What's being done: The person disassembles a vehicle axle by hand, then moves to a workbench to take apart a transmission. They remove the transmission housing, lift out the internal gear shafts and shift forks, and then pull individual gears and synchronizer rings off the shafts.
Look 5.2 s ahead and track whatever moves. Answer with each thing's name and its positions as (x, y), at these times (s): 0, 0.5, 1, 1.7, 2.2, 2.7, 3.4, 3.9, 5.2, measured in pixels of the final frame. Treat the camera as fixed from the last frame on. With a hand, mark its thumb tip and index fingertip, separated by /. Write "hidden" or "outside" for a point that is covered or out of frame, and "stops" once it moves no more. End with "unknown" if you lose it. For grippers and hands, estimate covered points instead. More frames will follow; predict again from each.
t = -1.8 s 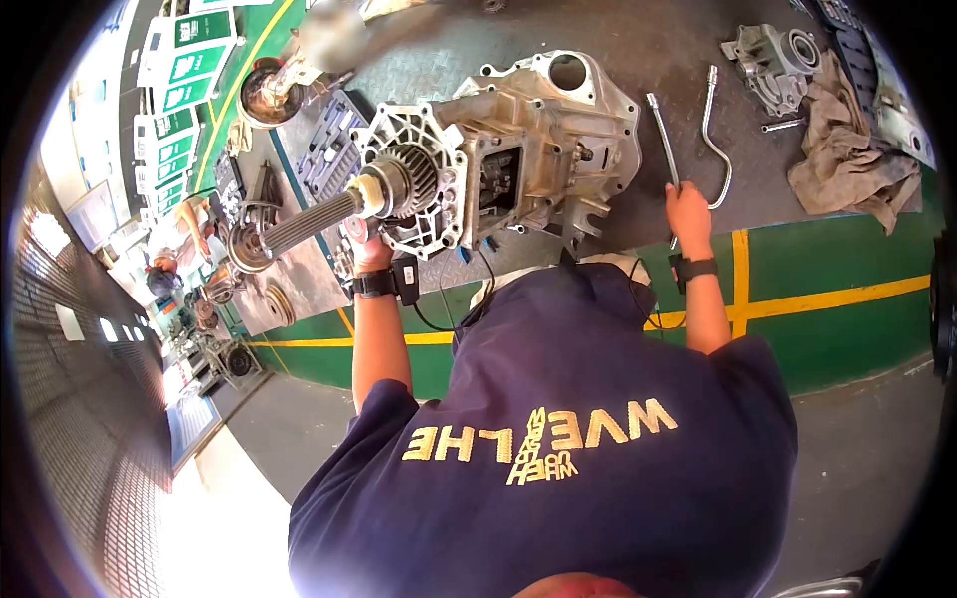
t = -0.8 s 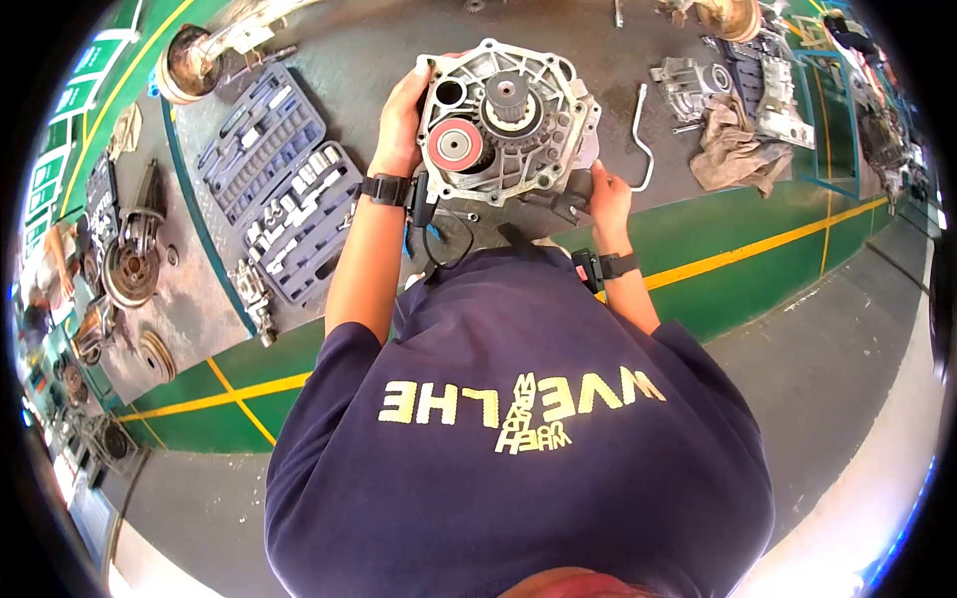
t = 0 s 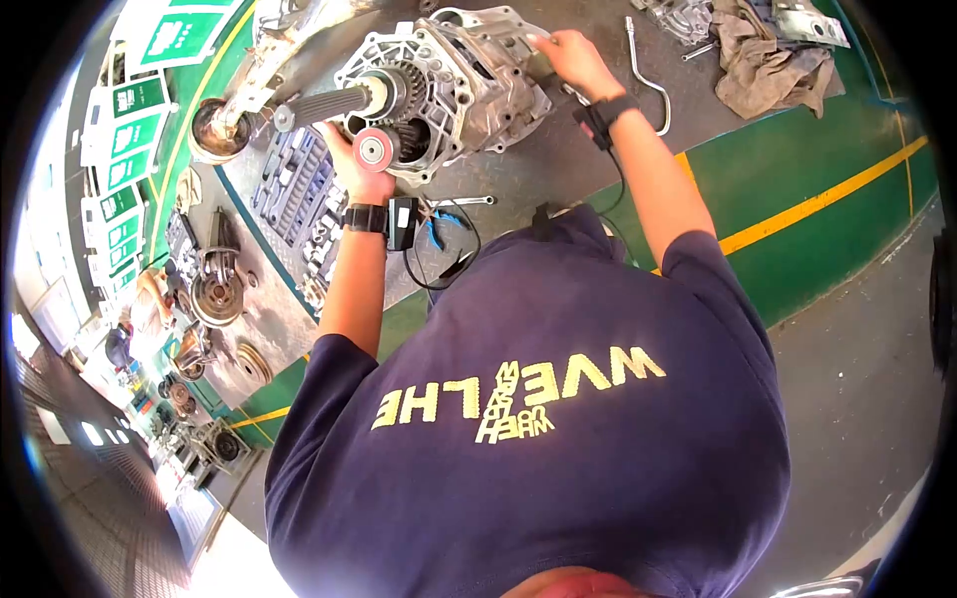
transmission bell housing with gear train: (501, 75) (491, 55) (450, 42) (426, 48) (420, 60) (421, 62) (478, 55) (495, 62) (495, 62)
ribbed aluminium gearbox case: (422, 93) (420, 94) (415, 97) (417, 106) (409, 107) (408, 113) stops
left hand: (323, 120)/(341, 99) (326, 96)/(340, 108) (335, 91)/(349, 123) (342, 105)/(356, 134) (347, 113)/(356, 141) (334, 112)/(353, 142) (340, 114)/(357, 142) (316, 121)/(324, 124) (213, 146)/(283, 168)
right hand: (531, 42)/(550, 55) (559, 95)/(564, 100) (466, 66)/(495, 67) (453, 55)/(487, 70) (471, 64)/(488, 82) (458, 60)/(487, 80) (457, 72)/(486, 90) stops

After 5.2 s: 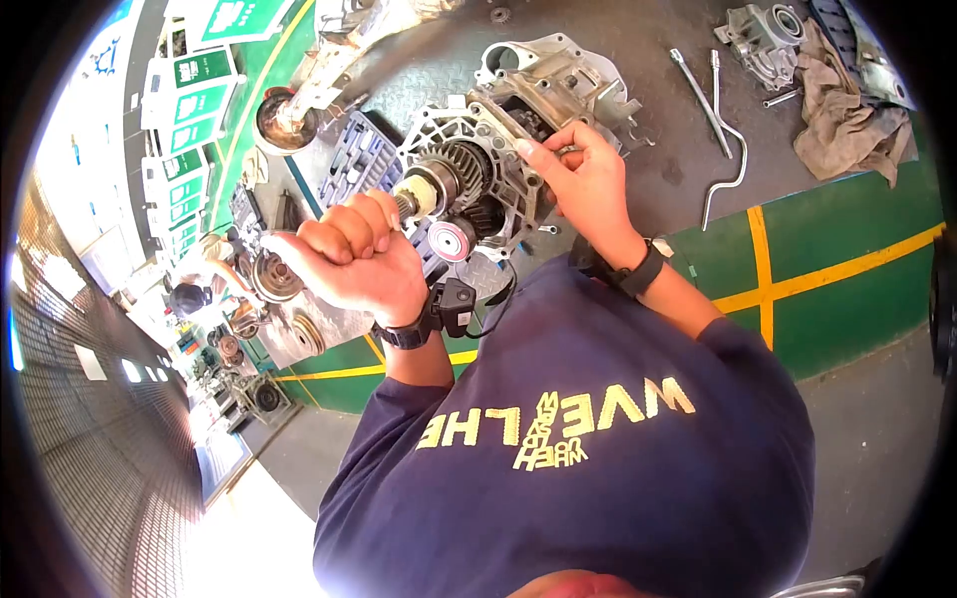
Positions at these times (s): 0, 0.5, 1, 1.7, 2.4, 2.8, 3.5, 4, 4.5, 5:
ribbed aluminium gearbox case: (478, 167) (484, 170) (483, 161) (483, 161) (483, 161) (483, 161) (483, 161) (486, 155) (494, 151) (511, 143)
splined shaft with helical gear: (416, 196) (312, 274) (306, 331) (372, 425) (792, 204) (791, 185) (797, 164) stops
left hand: (271, 245)/(341, 268) (137, 404)/(215, 392) (209, 382)/(244, 393) (280, 467)/(330, 471) (832, 192)/(803, 219) (839, 163)/(816, 177) (496, 364)/(514, 359) (372, 222)/(382, 206) (372, 219)/(388, 205) (386, 201)/(410, 188)
right hand: (524, 149)/(548, 159) (524, 147)/(547, 155) (552, 186)/(562, 172) (424, 421)/(375, 384) (774, 258)/(805, 234) (800, 303)/(809, 294) (655, 204)/(653, 174) (450, 248)/(437, 209) (457, 243)/(438, 216) (448, 250)/(435, 207)

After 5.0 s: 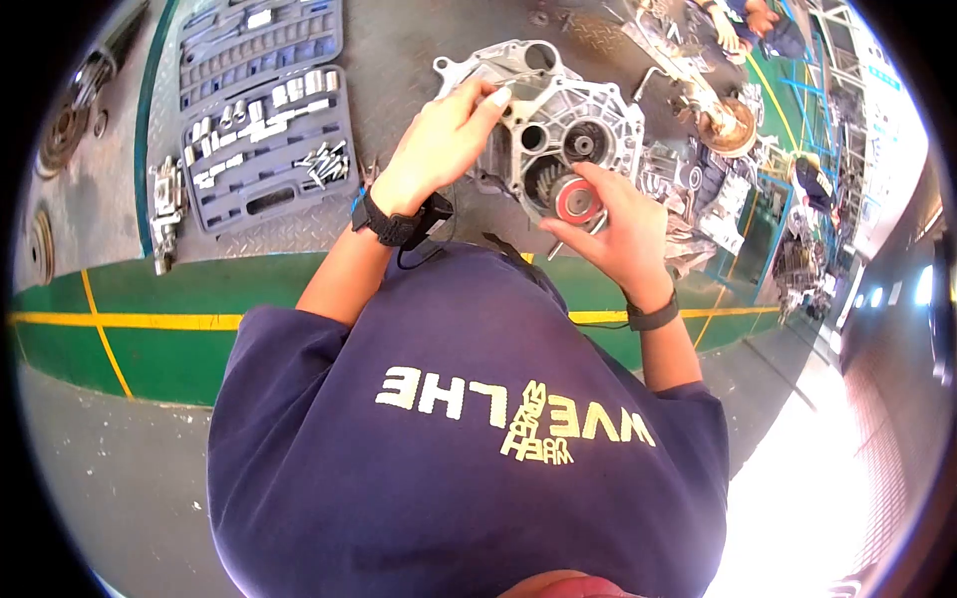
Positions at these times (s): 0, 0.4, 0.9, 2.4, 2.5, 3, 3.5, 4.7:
ribbed aluminium gearbox case: (571, 142) (554, 151) (547, 153) (600, 156) (609, 161) (631, 196) (677, 344) (704, 337)
left hand: (502, 98)/(493, 102) (547, 86)/(508, 109) (539, 81)/(501, 108) (540, 55)/(516, 89) (561, 57)/(532, 99) (622, 93)/(592, 94) (599, 431)/(643, 274) (722, 319)/(704, 311)
right hand: (569, 209)/(600, 171) (631, 172)/(616, 170) (625, 175)/(616, 182) (656, 213)/(648, 202) (661, 219)/(653, 205) (713, 260)/(702, 252) (763, 384)/(745, 355) (724, 364)/(714, 362)

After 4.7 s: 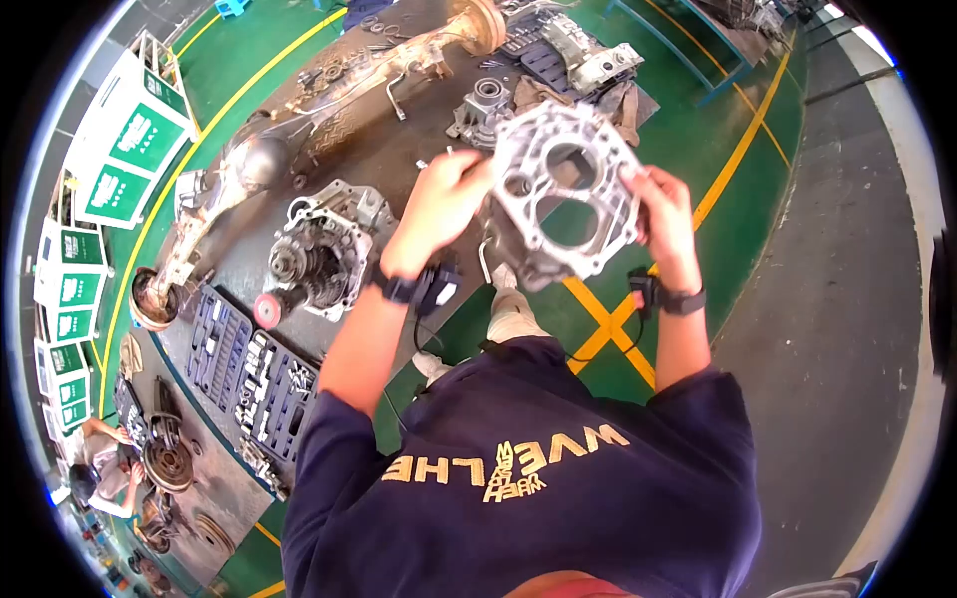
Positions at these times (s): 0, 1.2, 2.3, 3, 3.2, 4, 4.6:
ribbed aluminium gearbox case: (562, 191) (572, 122) (570, 135) stops
splined shaft with helical gear: (523, 239) (523, 239) hidden (529, 184) (528, 184) (259, 248) (225, 289)
left hand: (496, 169)/(480, 193) (538, 113)/(522, 115) (259, 375)/(260, 365) (260, 297)/(245, 286) (257, 292)/(249, 283) (254, 319)/(258, 302) (272, 326)/(249, 300)
right hand: (625, 174)/(623, 188) (598, 118)/(596, 119) (400, 211)/(399, 203) (529, 187)/(551, 181) (529, 158)/(531, 169) (264, 169)/(284, 226) (175, 285)/(215, 282)

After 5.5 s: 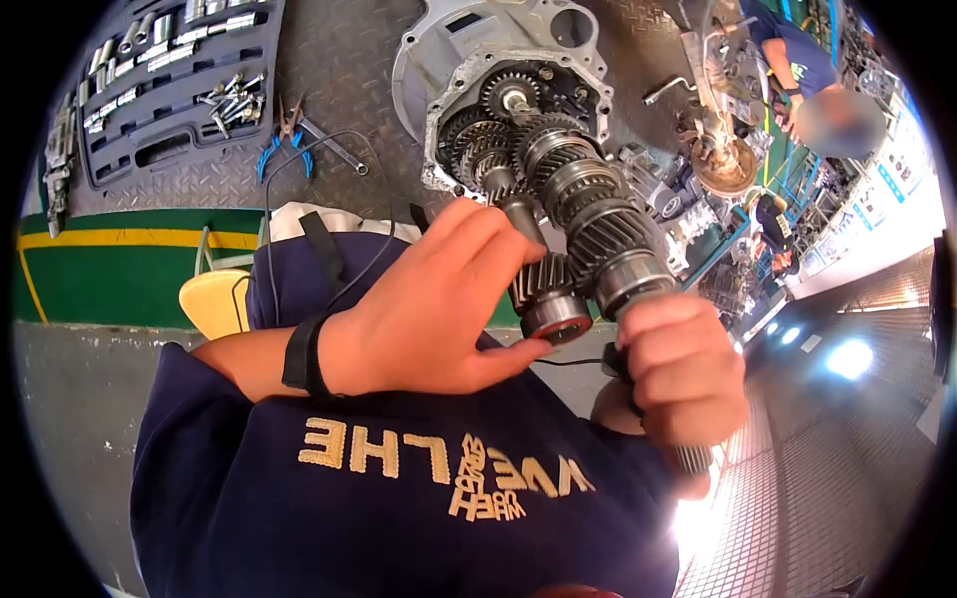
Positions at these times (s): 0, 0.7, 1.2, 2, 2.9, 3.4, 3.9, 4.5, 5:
splined shaft with helical gear: (640, 292) (647, 306) (653, 301) (655, 313) (624, 262) (621, 260) (633, 264) (628, 272) (627, 262)
left hand: (532, 344)/(541, 254) (502, 264)/(498, 189) (476, 177)/(481, 157) (543, 307)/(565, 251) (744, 418)/(680, 420) (742, 414)/(679, 418) (758, 413)/(697, 413) (746, 415)/(684, 419) (733, 401)/(703, 391)
right hand: (687, 487)/(656, 409) (657, 490)/(679, 439) (730, 473)/(676, 443) (720, 456)/(686, 418) (663, 337)/(655, 333) (652, 320)/(643, 323) (654, 330)/(644, 333) (658, 322)/(642, 335) (645, 317)/(633, 319)

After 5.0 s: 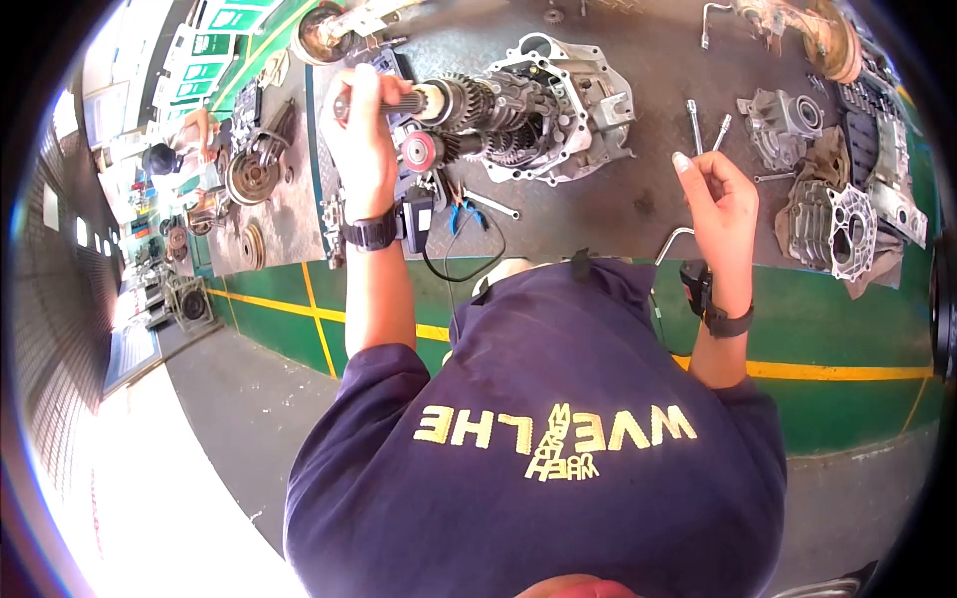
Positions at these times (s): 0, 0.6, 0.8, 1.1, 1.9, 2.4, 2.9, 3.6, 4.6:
transmission bell housing with gear train: (550, 112) (550, 112) (550, 112) (550, 112) (550, 112) (548, 109) (562, 57) stops
splined shaft with helical gear: (428, 102) (429, 94) (325, 85) (325, 102) (441, 122) stops
cranked speed handle wrench: (680, 230) (680, 230) (680, 230) (680, 230) (680, 230) (680, 230) (680, 230) (713, 179) (738, 153)
left hand: (367, 71)/(381, 90) (358, 47)/(370, 98) (185, 95)/(230, 131) (232, 89)/(256, 125) (427, 100)/(426, 112) (474, 114)/(463, 102) (501, 71)/(484, 63) (398, 95)/(401, 89) (417, 298)/(416, 296)
right hand: (682, 159)/(691, 182) (593, 147)/(605, 172) (629, 153)/(637, 178) (625, 156)/(637, 179) (605, 166)/(621, 180) (558, 163)/(561, 158) (593, 85)/(584, 97) (665, 224)/(676, 240) (756, 183)/(762, 196)

